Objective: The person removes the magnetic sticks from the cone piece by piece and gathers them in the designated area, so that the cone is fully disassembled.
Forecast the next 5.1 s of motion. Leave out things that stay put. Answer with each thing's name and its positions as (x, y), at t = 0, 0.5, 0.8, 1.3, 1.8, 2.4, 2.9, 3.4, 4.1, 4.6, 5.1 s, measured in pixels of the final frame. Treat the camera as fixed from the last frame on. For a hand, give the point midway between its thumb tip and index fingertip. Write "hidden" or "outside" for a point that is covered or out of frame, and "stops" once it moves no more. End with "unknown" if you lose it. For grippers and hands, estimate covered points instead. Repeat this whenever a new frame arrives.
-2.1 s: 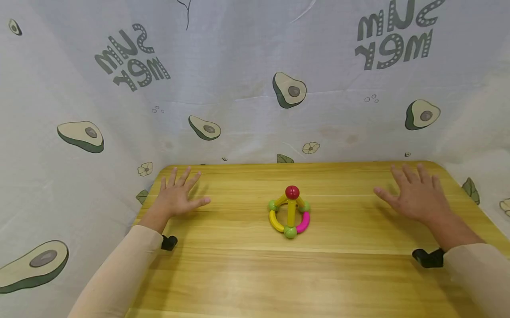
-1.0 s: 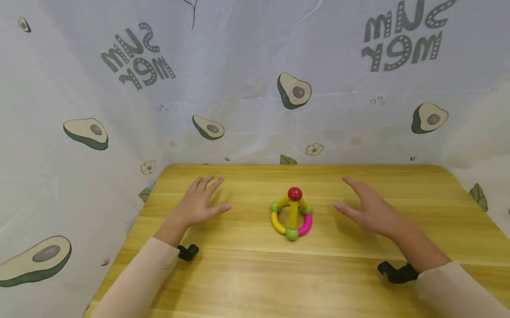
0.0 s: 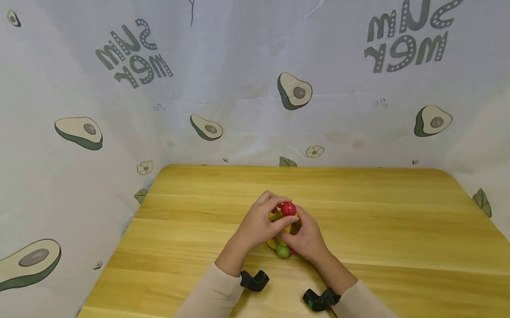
red ball: (288, 209) (288, 209) (282, 205) (259, 200) (242, 201) stops
straight yellow stick: (276, 216) (278, 215) (280, 215) (283, 214) (282, 214) (281, 214) (282, 213) (282, 214) (278, 214) (259, 215) (251, 228)
green ball: hidden hidden hidden (270, 216) (269, 216) (269, 217) (270, 216) (268, 219) (268, 219) (267, 223) (267, 227)
curved yellow stick: (272, 243) (272, 244) (272, 241) (268, 234) (267, 234) (267, 234) (267, 233) (267, 239) (267, 239) (266, 241) (271, 246)
left hand: (304, 213) (302, 213) (296, 209) (272, 202) (253, 200) (253, 202) (253, 201) (253, 191) (291, 215) (273, 222) (260, 231)
right hand: (288, 221) (291, 220) (292, 219) (294, 216) (293, 216) (294, 216) (294, 215) (311, 212) (296, 219) stops

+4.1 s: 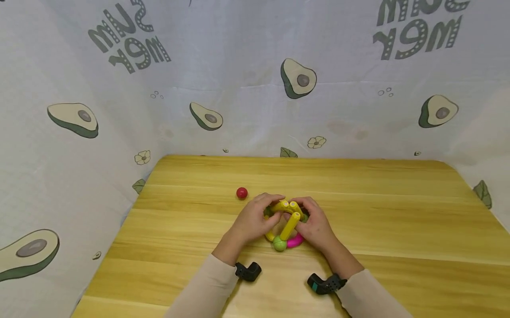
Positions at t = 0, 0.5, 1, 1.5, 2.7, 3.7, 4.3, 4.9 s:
straight yellow stick: (296, 208) (300, 204) (305, 204) (298, 203) (285, 211) (274, 214) (241, 207) (243, 204)
straight yellow stick: (280, 206) (260, 208) (252, 220) (247, 219) (232, 228) (246, 233) (243, 237) (243, 237)
straight yellow stick: (290, 226) (292, 224) (296, 226) (297, 226) (291, 281) (299, 283) (307, 280) (308, 280)
green ball: (280, 244) (286, 244) (291, 247) (292, 250) (284, 250) (289, 252) (294, 251) (294, 251)
green ball: (269, 212) (268, 216) (268, 219) (268, 215) hidden (261, 228) stops
green ball: (304, 217) hidden hidden hidden (294, 218) stops
curved yellow stick: (270, 237) (268, 233) (272, 238) hidden (269, 247) (268, 248) (273, 248) (273, 248)
curved yellow stick: hidden (281, 208) (280, 210) (280, 210) hidden (272, 220) (276, 216) (276, 216)
left hand: (292, 207) (274, 214) (261, 223) (306, 242) (297, 209) (278, 214) (244, 205) (243, 206)

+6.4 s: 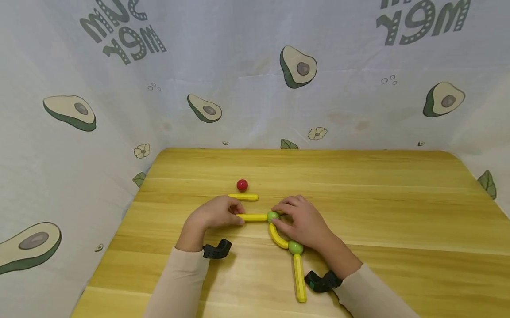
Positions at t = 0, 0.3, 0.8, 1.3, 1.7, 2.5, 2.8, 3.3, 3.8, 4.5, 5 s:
straight yellow stick: (252, 217) (253, 221) (243, 209) (243, 206) stops
straight yellow stick: (299, 277) (300, 277) (296, 271) (296, 271) (296, 271) (263, 253) (254, 228) (253, 219) (245, 221) (244, 212) (245, 211)
green ball: (296, 247) (297, 246) (296, 241) (296, 242) (296, 242) (282, 237) (274, 226) (273, 221) (275, 216) (276, 215) (280, 214)
green ball: (273, 216) (274, 216) (277, 211) (277, 210) (278, 210) (292, 205) (298, 207) hidden hidden hidden hidden
green ball: hidden hidden hidden hidden hidden hidden (309, 240) (303, 246) (299, 246) (299, 245) (295, 249)
curved pink stick: (304, 238) (305, 240) (307, 242) (306, 242) (306, 242) (302, 244) (288, 243) (283, 239) (280, 236) stops
curved yellow stick: (277, 238) (278, 236) (279, 230) (279, 229) (279, 229) (279, 218) (282, 210) hidden hidden hidden (292, 212)
curved yellow stick: hidden hidden hidden hidden hidden hidden (310, 231) hidden hidden hidden (309, 247)
left hand: (253, 222) (254, 223) (246, 212) (244, 209) (243, 206) (253, 210) (256, 231) (254, 224) (247, 223) (243, 214) (247, 210)

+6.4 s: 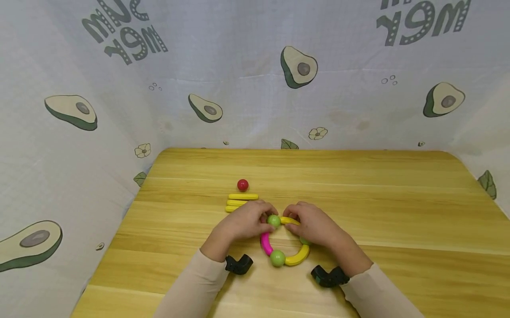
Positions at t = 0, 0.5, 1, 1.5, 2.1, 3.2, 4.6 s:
green ball: (273, 221) (269, 208) (234, 178) (228, 179) (230, 182) stops
curved pink stick: (265, 243) (265, 241) (265, 241) (265, 241) (265, 241) (265, 241) (281, 208)
curved yellow stick: (289, 221) (289, 221) (289, 220) (289, 221) (289, 220) (289, 220) (315, 230)
curved yellow stick: (299, 257) (299, 257) (299, 257) (299, 257) (299, 257) (299, 257) (291, 241)
left hand: (285, 225) (279, 211) (245, 178) (237, 179) (238, 183) (232, 178) (315, 240)
right hand: (295, 226) (295, 226) (295, 226) (295, 225) (295, 226) (295, 225) (322, 220)

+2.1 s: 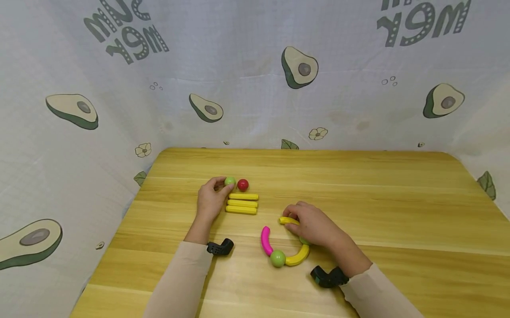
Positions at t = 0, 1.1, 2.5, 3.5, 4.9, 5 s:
green ball: (304, 240) (304, 240) (304, 239) (303, 256) stops
green ball: (278, 258) (278, 258) hidden hidden (279, 223) hidden
curved pink stick: (265, 241) (265, 241) (281, 208) (295, 216) (296, 215) (302, 208)
curved yellow stick: (289, 220) (290, 220) (315, 230) (346, 199) stops
curved yellow stick: (299, 257) (299, 257) (291, 241) hidden hidden hidden
left hand: (238, 182) (233, 178) (315, 240) (319, 264) stops
right hand: (295, 226) (295, 225) (322, 220) (357, 198) (309, 218) (316, 210)

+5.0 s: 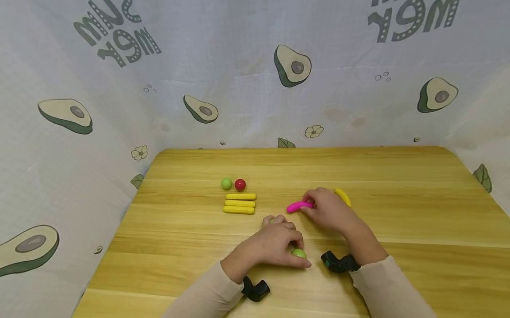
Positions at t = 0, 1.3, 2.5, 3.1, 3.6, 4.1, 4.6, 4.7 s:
green ball: hidden hidden hidden (268, 227) (271, 217) (273, 211) (244, 183) (231, 179)
curved pink stick: (299, 206) (351, 192) hidden (352, 199) stops
curved yellow stick: hidden hidden (288, 250) (280, 247) (275, 240) (273, 232) stops
left hand: (315, 263) (314, 254) (295, 249) (288, 235) (286, 220) (286, 210) (257, 183) (245, 179)
right hand: (313, 207) (367, 199) (349, 189) (306, 239) (301, 244) (292, 243) stops

